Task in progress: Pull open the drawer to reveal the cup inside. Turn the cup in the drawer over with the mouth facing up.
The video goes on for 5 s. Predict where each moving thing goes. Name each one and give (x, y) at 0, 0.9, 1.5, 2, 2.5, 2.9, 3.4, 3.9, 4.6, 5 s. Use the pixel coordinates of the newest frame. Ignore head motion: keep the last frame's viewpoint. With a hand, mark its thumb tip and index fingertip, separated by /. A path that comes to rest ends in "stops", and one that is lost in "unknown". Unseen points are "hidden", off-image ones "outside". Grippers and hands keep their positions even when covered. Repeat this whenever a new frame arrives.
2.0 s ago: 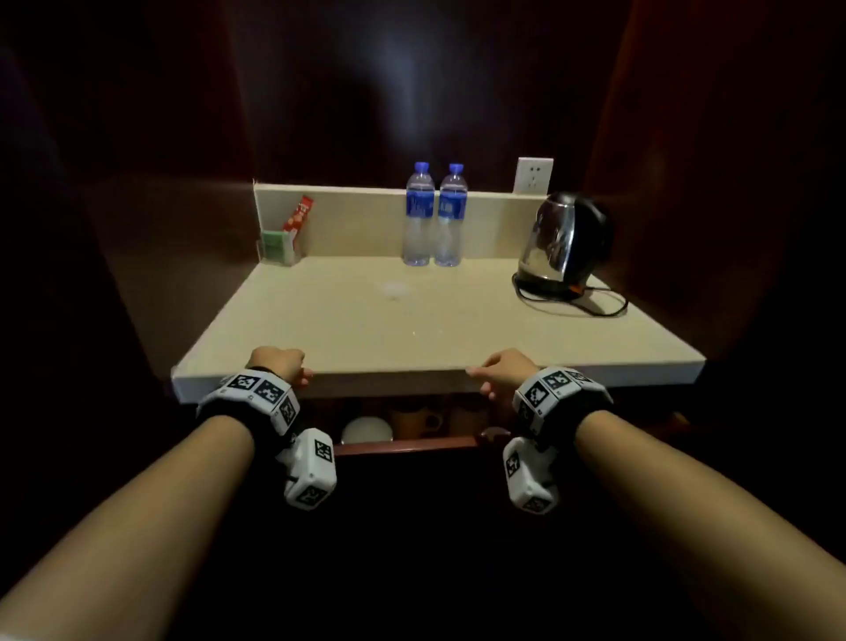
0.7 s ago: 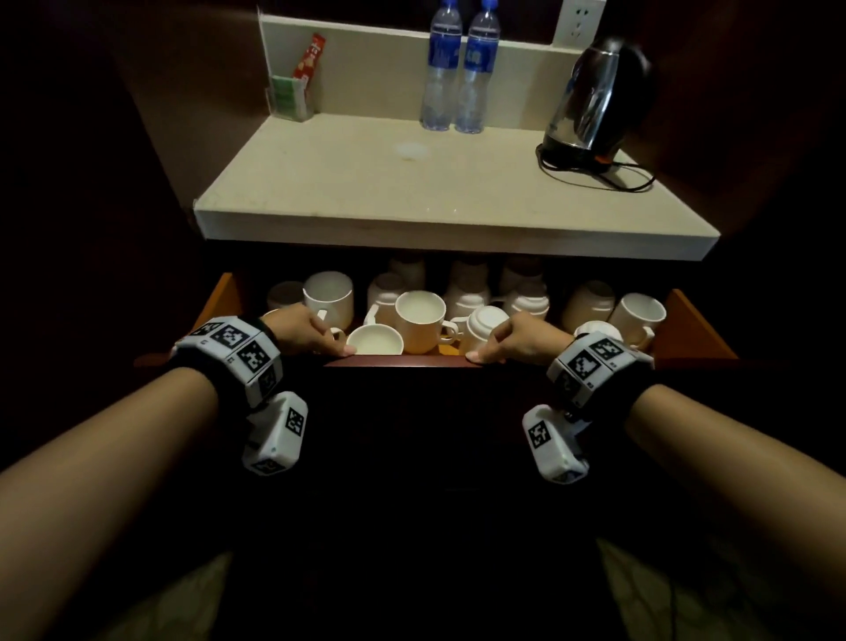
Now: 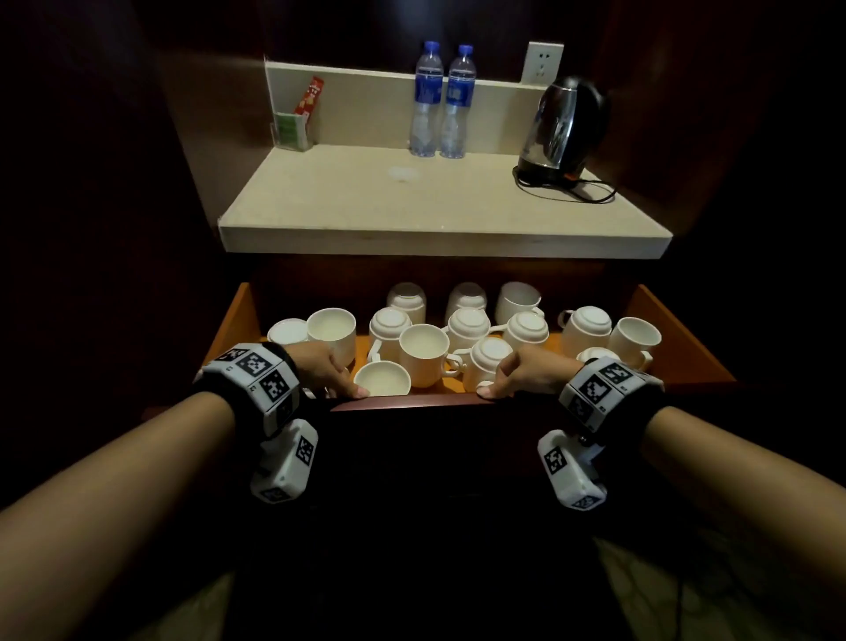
wooden drawer: (447, 354) (441, 386) stops
white ceramic mug: (407, 301) (407, 301) (407, 301) (407, 301) (385, 284) (378, 272) (380, 260) (377, 278) (401, 302) (397, 291)
left hand: (368, 392)/(347, 399) (366, 352)/(346, 368) (343, 274)/(337, 291) (338, 284)/(333, 295) (349, 297)/(343, 300) (359, 308)/(349, 293) (374, 304)/(362, 268) (383, 305)/(372, 266) (378, 317)/(371, 285) (355, 309)/(370, 302)
right hand: (477, 395)/(503, 394) (459, 355)/(482, 375) (411, 299)/(425, 313) (397, 299)/(414, 296) (379, 316)/(406, 311) (385, 279)/(404, 289) (395, 259)/(389, 276) (389, 284)/(399, 293) (417, 303)/(421, 307) (377, 319)/(404, 315)

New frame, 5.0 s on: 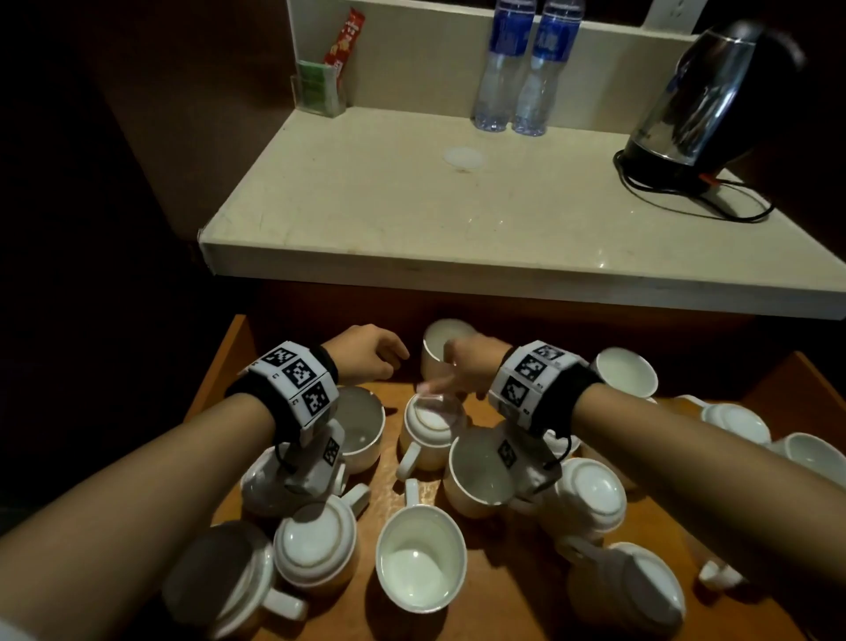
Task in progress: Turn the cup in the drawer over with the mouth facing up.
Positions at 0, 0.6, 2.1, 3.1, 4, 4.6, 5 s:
white ceramic mug: (432, 427) (428, 414) (427, 378) (414, 421) (489, 425) stops
white ceramic mug: hidden hidden hidden hidden (535, 374) (556, 344) (554, 350)
left hand: (388, 369)/(408, 354) (387, 384)/(393, 354) (429, 384)/(429, 322) (377, 358)/(386, 344) (485, 365)/(491, 356) (524, 362)/(511, 316) (528, 376)/(531, 324)
right hand: (418, 389)/(454, 376) (425, 425)/(422, 372) (462, 352)/(457, 355) (445, 374)/(464, 385) (529, 389)/(544, 342) (566, 337)/(583, 309) (580, 322)/(565, 335)

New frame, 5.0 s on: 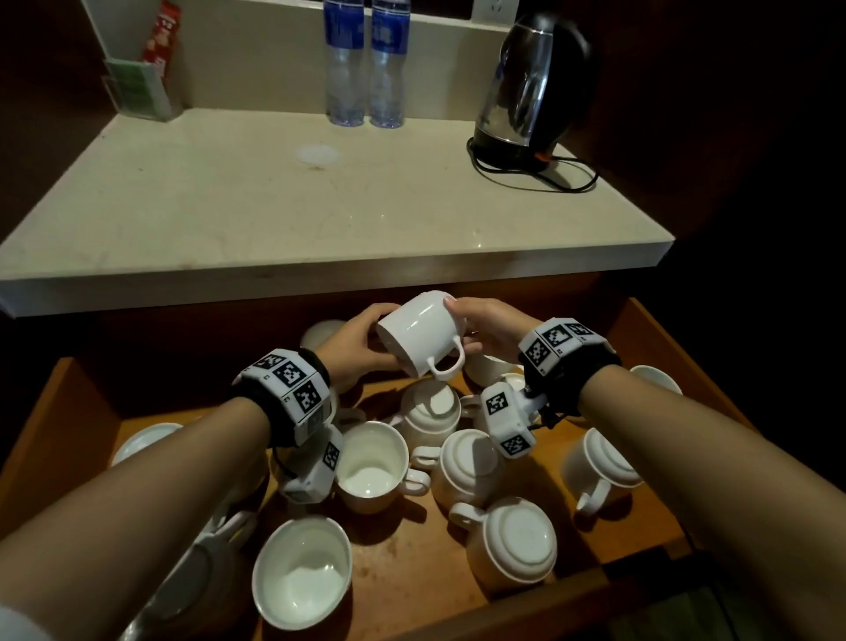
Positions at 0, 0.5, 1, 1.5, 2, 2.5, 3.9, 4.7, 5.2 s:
white ceramic mug: (420, 333) (411, 339) (419, 344) (420, 352) (432, 352) stops
white ceramic mug: (430, 412) (430, 412) (430, 412) (430, 412) (430, 412) (425, 405) (422, 337) (431, 399) (424, 408)
left hand: (402, 363)/(400, 312) (385, 320)/(384, 330) (396, 330)/(392, 332) (408, 375)/(400, 365) (394, 367)/(389, 356) (389, 360)/(384, 361) (425, 365)/(407, 299) (411, 339)/(407, 362) (413, 366)/(411, 369)
right hand: (442, 302)/(435, 317) (434, 294)/(430, 331) (445, 330)/(447, 341) (448, 345)/(456, 358) (419, 429)/(433, 376) (419, 415)/(417, 345) (436, 297)/(456, 347) (463, 388)/(468, 402) (442, 392)/(467, 405)

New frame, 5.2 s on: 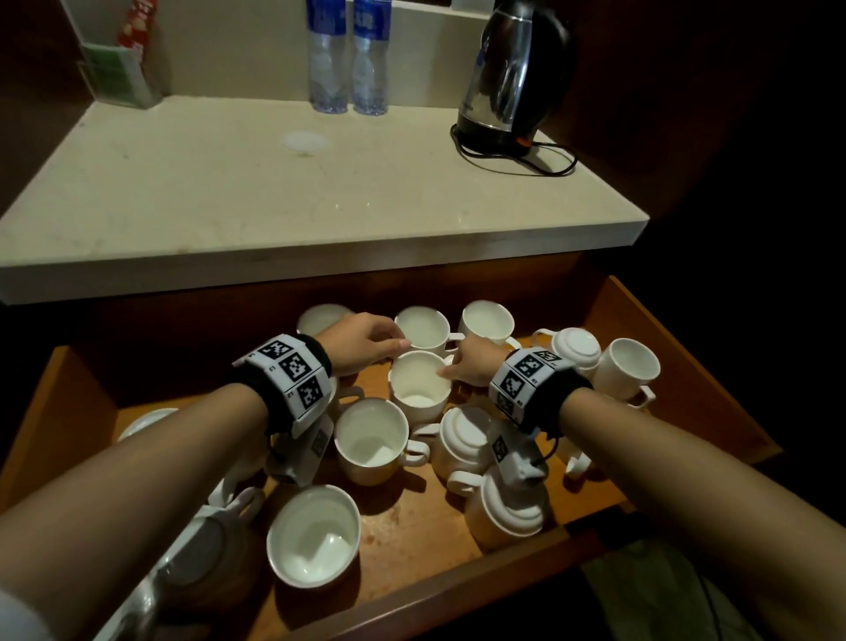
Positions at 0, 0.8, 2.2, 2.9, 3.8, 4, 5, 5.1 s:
white ceramic mug: (465, 441) (477, 427) (483, 384) (477, 422) (491, 422) stops
white ceramic mug: (500, 377) (500, 377) (500, 377) (500, 377) (500, 377) (504, 374) (517, 307) (517, 315)
left hand: (409, 343)/(406, 347) (460, 375)/(457, 350) (490, 390)/(496, 312) (459, 350)/(463, 339) (450, 340)/(469, 332) (454, 329)/(468, 329) (525, 325)/(488, 281) (537, 329)/(494, 285)
right hand: (437, 369)/(460, 381) (473, 417)/(488, 408) (487, 355)/(491, 363) (485, 400)/(475, 388) (503, 399)/(475, 356) (503, 392)/(477, 354) (548, 308)/(532, 292) (546, 286)/(534, 285)

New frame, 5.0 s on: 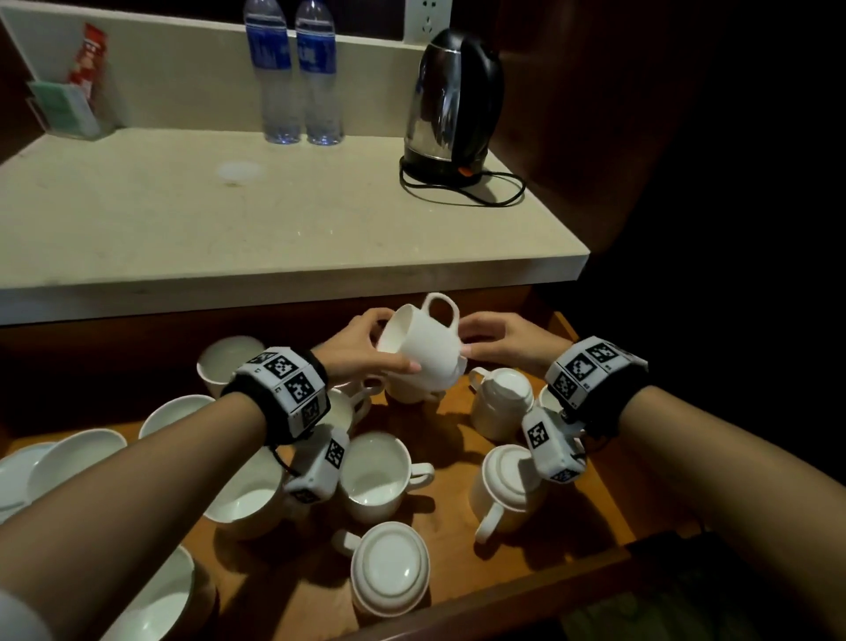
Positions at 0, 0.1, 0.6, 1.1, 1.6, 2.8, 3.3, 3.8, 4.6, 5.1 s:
white ceramic mug: (422, 348) (418, 357) (425, 381) (430, 420) (431, 430) stops
white ceramic mug: (502, 402) (502, 402) (502, 402) (502, 402) (504, 405) (484, 340) (471, 346) (486, 363) (482, 394) (487, 391)
left hand: (422, 368)/(400, 318) (430, 374)/(406, 322) (444, 398)/(436, 333) (425, 358)/(431, 349) (453, 349)/(457, 349) (470, 375)/(451, 306) (474, 373)/(459, 300) (498, 394)/(484, 311) (468, 392)/(464, 351) (486, 399)/(493, 369)
right hand: (457, 349)/(447, 331) (453, 325)/(449, 323) (459, 360)/(465, 373) (456, 406)/(458, 417) (486, 366)/(487, 371) (493, 323)/(496, 329) (495, 320)/(501, 333) (509, 355)/(503, 360) (498, 390)/(507, 385) (479, 463)/(521, 458)

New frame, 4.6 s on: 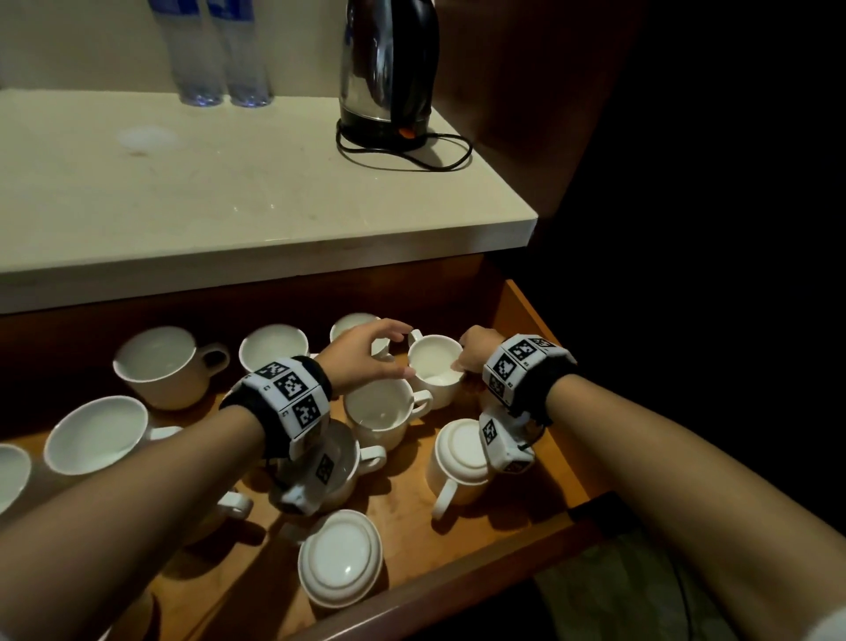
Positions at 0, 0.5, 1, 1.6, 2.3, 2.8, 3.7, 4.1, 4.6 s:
white ceramic mug: (463, 460) (463, 460) (461, 441) (459, 347) (453, 367) (466, 428) hidden hidden hidden
left hand: (416, 369)/(412, 326) (435, 375)/(443, 343) (441, 385)/(441, 346) (453, 403)/(438, 320) (458, 408)/(460, 308) (431, 395)/(430, 339) (312, 374)/(319, 361) (255, 396)/(264, 382) (252, 399)/(261, 385)
right hand: (451, 363)/(462, 358) (432, 440)/(475, 431) (440, 426)/(465, 429) (481, 314)/(468, 334) (447, 346)/(476, 356) (474, 403)/(465, 388) (329, 523)/(319, 484) (342, 571)/(276, 526) (342, 578)/(278, 554)

